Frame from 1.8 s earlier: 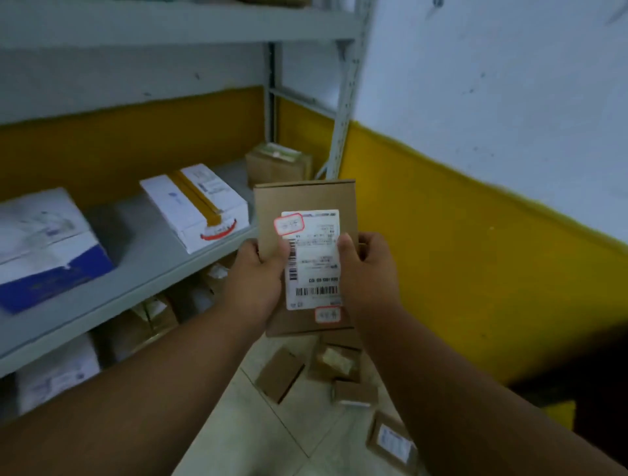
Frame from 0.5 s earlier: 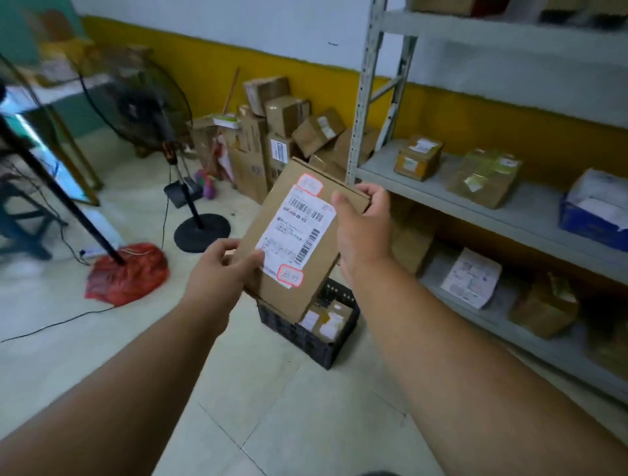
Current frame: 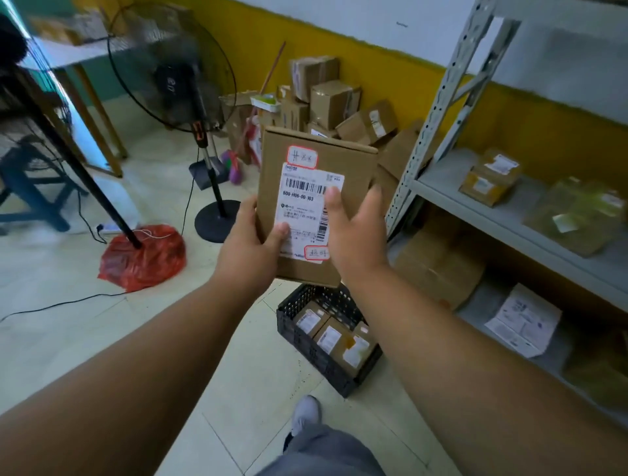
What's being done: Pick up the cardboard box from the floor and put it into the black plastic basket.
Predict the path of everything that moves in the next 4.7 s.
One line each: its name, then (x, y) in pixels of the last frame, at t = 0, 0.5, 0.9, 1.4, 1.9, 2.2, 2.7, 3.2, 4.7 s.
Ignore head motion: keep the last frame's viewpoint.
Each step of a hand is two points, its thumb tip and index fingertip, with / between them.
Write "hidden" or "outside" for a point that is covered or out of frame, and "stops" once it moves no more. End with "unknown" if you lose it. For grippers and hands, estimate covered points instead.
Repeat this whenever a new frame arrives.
flat cardboard box with white label and two red-edged stickers: (314, 206) (318, 180) (343, 201) (330, 273) (313, 313) (311, 315) (315, 304) hidden hidden
left hand: (281, 222)/(268, 194) (299, 180)/(293, 167) (325, 194)/(332, 195) (317, 265)/(317, 267) (312, 313)/(308, 308) (312, 320)/(306, 312) (314, 310)/(316, 305) (346, 245)/(359, 241) outside
right hand: (329, 188)/(348, 184) (332, 161)/(348, 159) (354, 198)/(362, 209) (341, 274)/(343, 281) (319, 314)/(320, 319) (315, 317)/(318, 324) (319, 312)/(327, 312) (354, 245)/(374, 244) outside

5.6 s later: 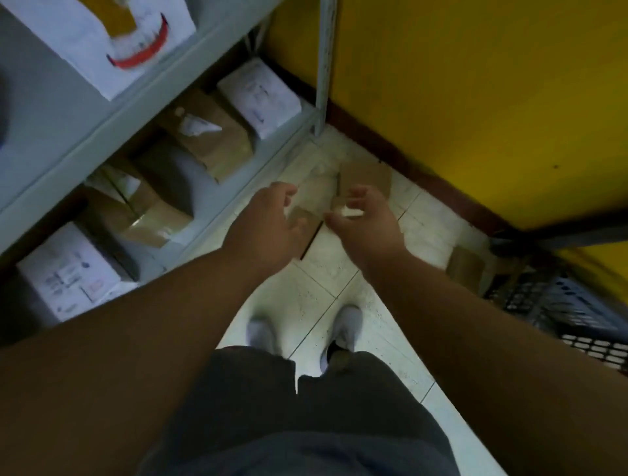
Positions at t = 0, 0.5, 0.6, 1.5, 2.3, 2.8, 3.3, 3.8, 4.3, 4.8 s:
flat cardboard box with white label and two red-edged stickers: (303, 231) (303, 231) (303, 231) (298, 192) outside outside hidden hidden hidden outside
left hand: (305, 216)/(295, 185) (291, 227)/(287, 217) (292, 232)/(286, 224) (294, 180)/(278, 170) unknown
right hand: (324, 209)/(346, 185) (298, 232)/(310, 224) (302, 237)/(312, 232) (320, 179)/(324, 189) outside outside unknown

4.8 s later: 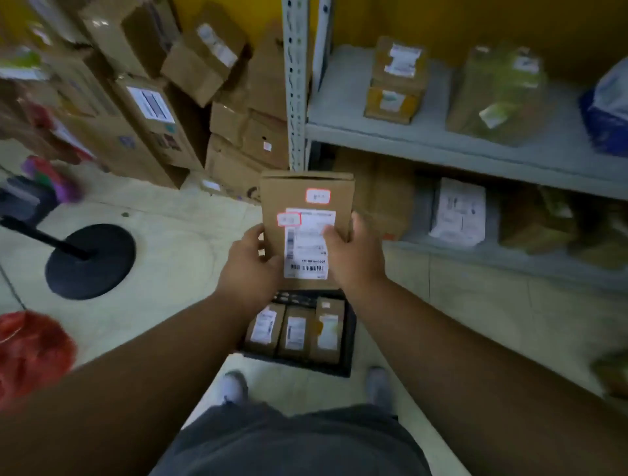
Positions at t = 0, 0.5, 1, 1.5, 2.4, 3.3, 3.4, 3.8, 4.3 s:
flat cardboard box with white label and two red-edged stickers: (307, 232) (288, 287) (293, 325) (300, 329) (321, 350) stops
left hand: (283, 254)/(272, 221) (264, 292)/(269, 292) (275, 329)/(277, 328) (278, 337)/(279, 330) (335, 293)/(356, 273) unknown
right hand: (327, 221)/(336, 210) (291, 292)/(300, 288) (290, 326)/(298, 323) (287, 341)/(294, 330) (348, 294)/(364, 272) unknown

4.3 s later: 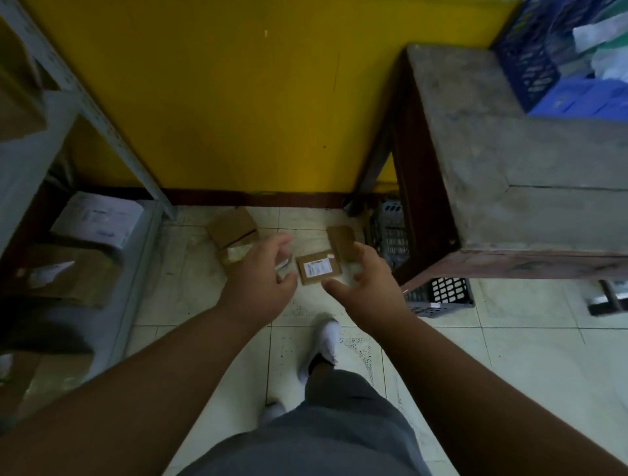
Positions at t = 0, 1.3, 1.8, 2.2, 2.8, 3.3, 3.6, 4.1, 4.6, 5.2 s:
flat cardboard box with white label and one red-edged sticker: (318, 267) (319, 267) (309, 199) (289, 87) (168, 152) hidden hidden hidden hidden outside
left hand: (296, 273)/(292, 234) (313, 259)/(307, 253) (301, 194)/(295, 193) (265, 46)/(273, 72) (91, 133)/(123, 147) unknown
right hand: (321, 279)/(353, 238) (320, 265)/(322, 269) (321, 190)/(328, 193) (314, 67)/(329, 60) (189, 101)/(185, 74) unknown

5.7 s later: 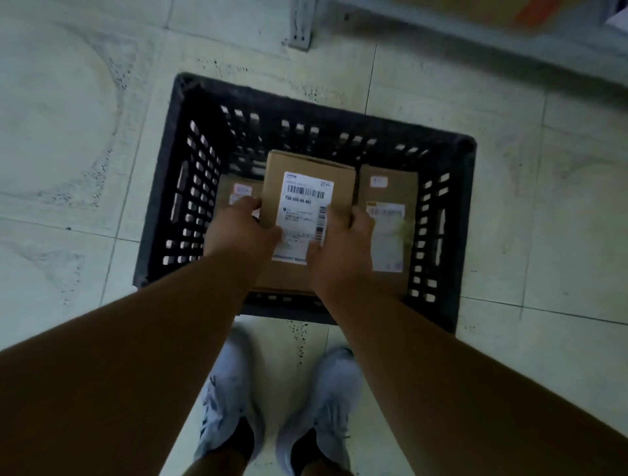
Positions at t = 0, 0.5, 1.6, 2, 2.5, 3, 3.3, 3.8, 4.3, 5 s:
flat cardboard box with white label and one red-edged sticker: (304, 222) (316, 234) hidden hidden hidden hidden hidden hidden hidden hidden
left hand: (278, 225)/(266, 202) (277, 243)/(271, 231) unknown
right hand: (313, 241)/(331, 203) (300, 255)/(308, 237) unknown

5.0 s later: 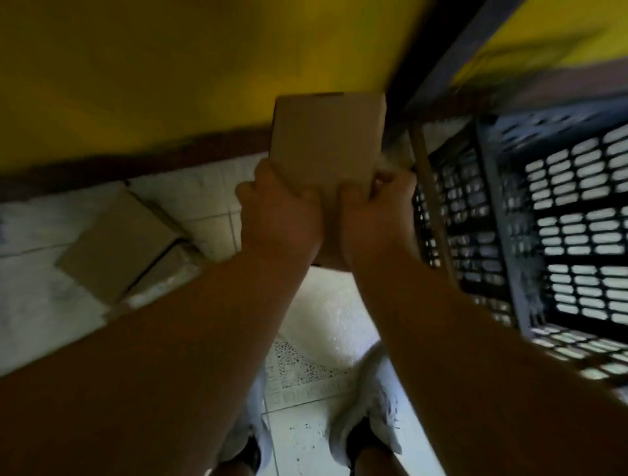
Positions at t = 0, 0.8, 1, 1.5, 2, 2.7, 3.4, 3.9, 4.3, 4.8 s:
flat cardboard box with white label and red-edged corner stickers: (326, 177) hidden hidden hidden hidden hidden hidden outside outside outside

